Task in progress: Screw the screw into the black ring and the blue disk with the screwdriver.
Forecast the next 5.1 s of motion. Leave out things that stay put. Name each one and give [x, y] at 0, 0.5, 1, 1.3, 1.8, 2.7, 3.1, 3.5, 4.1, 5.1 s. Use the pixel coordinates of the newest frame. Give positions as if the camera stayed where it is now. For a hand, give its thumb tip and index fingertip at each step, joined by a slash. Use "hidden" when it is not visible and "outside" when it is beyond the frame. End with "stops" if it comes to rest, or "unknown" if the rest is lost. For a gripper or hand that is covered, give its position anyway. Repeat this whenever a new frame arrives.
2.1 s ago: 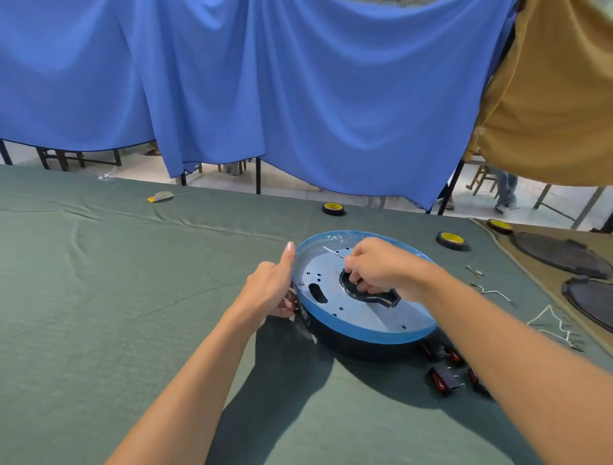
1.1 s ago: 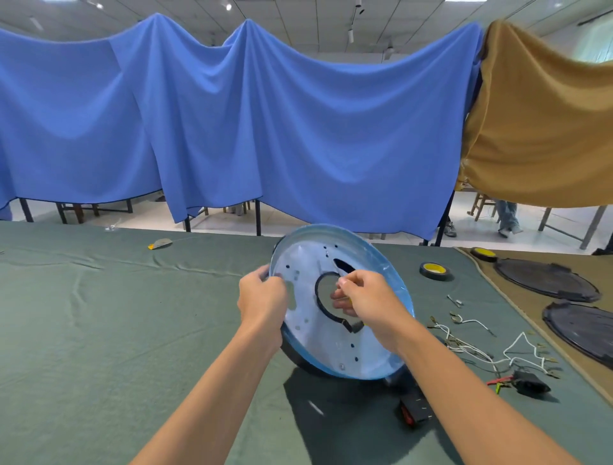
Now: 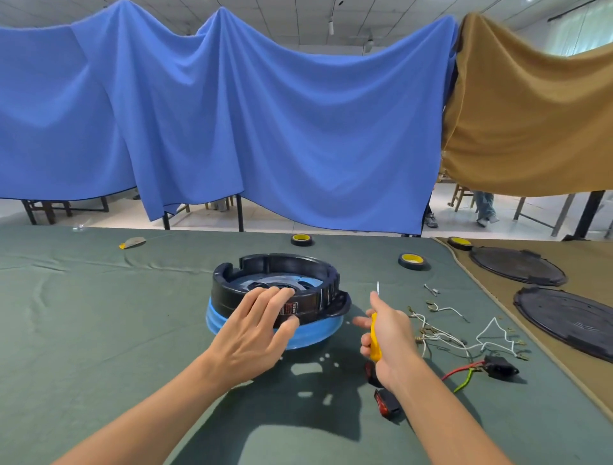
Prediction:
blue disk with black ring: [278, 299] [271, 307] [270, 310] [269, 311] [312, 296] [316, 291] [313, 294] [310, 298] stops
yellow-handled screwdriver: [375, 328] [348, 333] [358, 307] [382, 297] [427, 269] [436, 279] [408, 264] [370, 278] [364, 282] [376, 302]
small metal screw: [435, 292] [435, 292] [435, 292] [435, 292] hidden hidden [389, 276] [358, 292] hidden hidden
left hand: [282, 312]/[287, 310] [292, 350]/[276, 326] [313, 303]/[298, 305] [330, 317]/[316, 325] [353, 293]/[335, 309] [366, 289]/[344, 301] [362, 296]/[340, 302] [350, 306]/[347, 292] [349, 307]/[346, 291] [358, 324]/[345, 300]
right hand: [370, 294]/[363, 313] [329, 295]/[330, 320] [347, 316]/[347, 316] [366, 295]/[378, 309] [439, 279]/[431, 281] [445, 290]/[441, 291] [388, 280]/[392, 278] [358, 290]/[359, 293] [355, 289]/[351, 296] [367, 303]/[353, 303]

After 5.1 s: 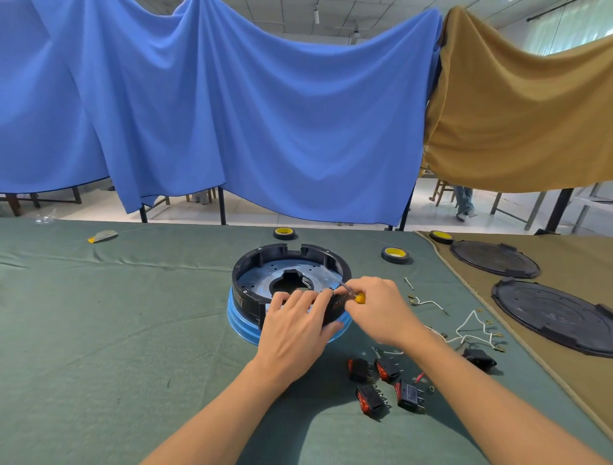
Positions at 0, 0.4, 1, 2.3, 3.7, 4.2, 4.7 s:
blue disk with black ring: [290, 293] [291, 293] [287, 287] [304, 280] [296, 289] [306, 293] [304, 293]
yellow-handled screwdriver: [358, 297] [370, 322] [363, 320] [397, 274] [307, 232] [272, 250] [263, 256]
long metal screw: [408, 283] [408, 283] [408, 283] [398, 284] [273, 255] [253, 266] [241, 271]
left hand: [340, 319]/[327, 295] [332, 343]/[332, 292] [340, 314]/[323, 262] [350, 306]/[334, 259] [245, 250]/[258, 279] [246, 262]/[262, 285] [246, 263]/[263, 289]
right hand: [349, 298]/[335, 298] [349, 311]/[351, 309] [338, 298]/[337, 298] [407, 284]/[404, 283] [286, 236]/[287, 241] [257, 250]/[254, 252] [247, 258]/[245, 258]

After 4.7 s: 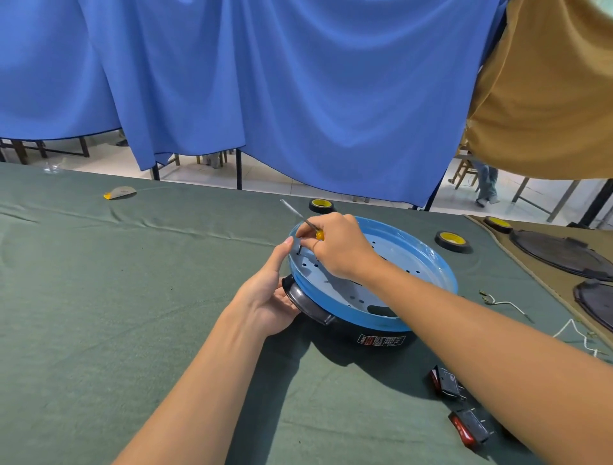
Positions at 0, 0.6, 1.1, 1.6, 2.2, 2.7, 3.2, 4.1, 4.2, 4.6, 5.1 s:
blue disk with black ring: [370, 282] [365, 284] [367, 282] [368, 282] [374, 280] [374, 284] [376, 294] [381, 297] stops
yellow-handled screwdriver: [318, 233] [308, 234] [307, 236] [308, 237] [296, 234] [345, 226] [346, 214] [321, 229] [316, 229] [299, 225] [293, 227]
long metal screw: [299, 250] hidden hidden hidden hidden [302, 279] [302, 279] [302, 279] [302, 279] [301, 276] [301, 273]
left hand: [302, 240]/[315, 271] [304, 241]/[311, 273] [302, 240]/[313, 272] [301, 241]/[313, 270] [302, 242]/[313, 269] [301, 253]/[297, 283] [298, 259]/[296, 293] [303, 252]/[310, 247] [302, 252]/[313, 248] [303, 247]/[310, 256] [301, 243]/[305, 259]
right hand: [300, 234]/[295, 233] [291, 245]/[297, 249] [293, 247]/[296, 250] [294, 247]/[294, 249] [299, 245]/[308, 247] [351, 234]/[339, 223] [343, 194]/[365, 181] [311, 213]/[314, 192] [304, 215]/[306, 191] [287, 205]/[285, 171] [292, 205]/[279, 174]

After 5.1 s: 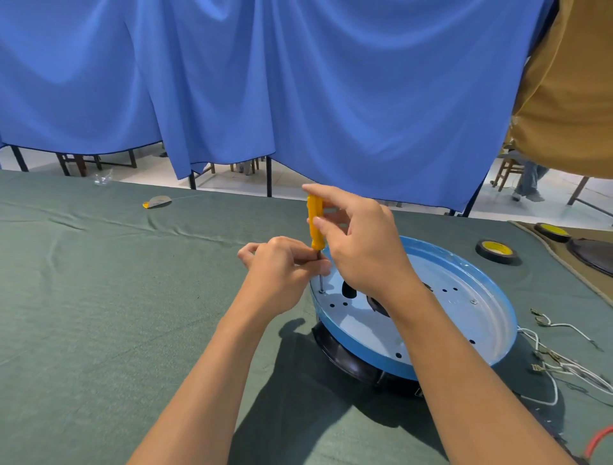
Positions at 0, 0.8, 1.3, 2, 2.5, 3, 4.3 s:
yellow-handled screwdriver: [317, 238] [321, 237] [327, 238] [333, 239] [329, 240] [328, 239] [321, 240]
left hand: [326, 254]/[329, 271] [325, 251]/[334, 259] [332, 253]/[338, 258] [335, 256]/[338, 267] [337, 257]/[333, 264] [330, 258]/[337, 267] [330, 254]/[340, 269]
right hand: [315, 215]/[303, 183] [314, 215]/[308, 182] [313, 211]/[318, 194] [324, 214]/[320, 183] [312, 218]/[319, 189] [319, 214]/[317, 179] [313, 211]/[311, 193]

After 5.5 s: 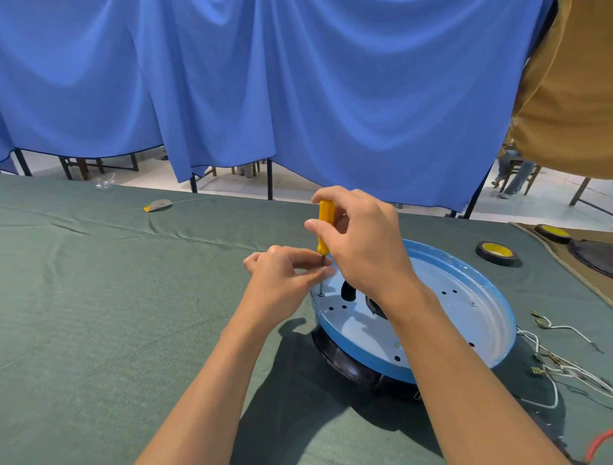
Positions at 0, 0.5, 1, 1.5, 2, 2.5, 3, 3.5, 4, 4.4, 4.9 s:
yellow-handled screwdriver: [324, 244] [327, 244] [325, 244] [315, 236] [318, 259] [319, 258] [338, 247] [333, 245] [324, 244] stops
left hand: [333, 260]/[336, 261] [330, 268]/[326, 271] [332, 262]/[326, 266] [324, 264]/[323, 275] [327, 262]/[325, 271] [328, 262]/[325, 264] [335, 267]/[335, 268] [332, 264]/[334, 273] [329, 264]/[329, 265] stops
right hand: [307, 217]/[310, 199] [309, 215]/[313, 196] [309, 224]/[324, 213] [316, 246]/[321, 233] [318, 237]/[313, 231] [320, 233]/[313, 222] [324, 244]/[345, 244] [323, 239]/[336, 243] [317, 231]/[325, 238] [327, 224]/[333, 236] [315, 230]/[331, 237]

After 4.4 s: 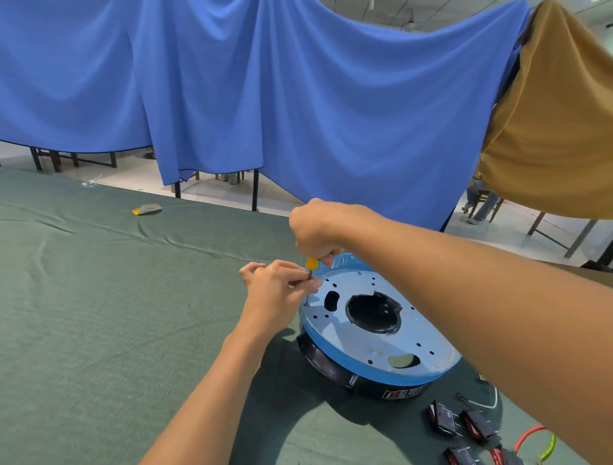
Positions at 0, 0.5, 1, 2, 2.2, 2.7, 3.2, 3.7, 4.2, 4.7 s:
right hand: [316, 242]/[322, 253] [306, 247]/[319, 254] [305, 258]/[324, 253] [309, 244]/[319, 244] [308, 244]/[327, 247] [304, 256]/[311, 248] [304, 238]/[313, 237] [312, 238]/[328, 242] [300, 256]/[309, 246] [303, 244]/[316, 241]

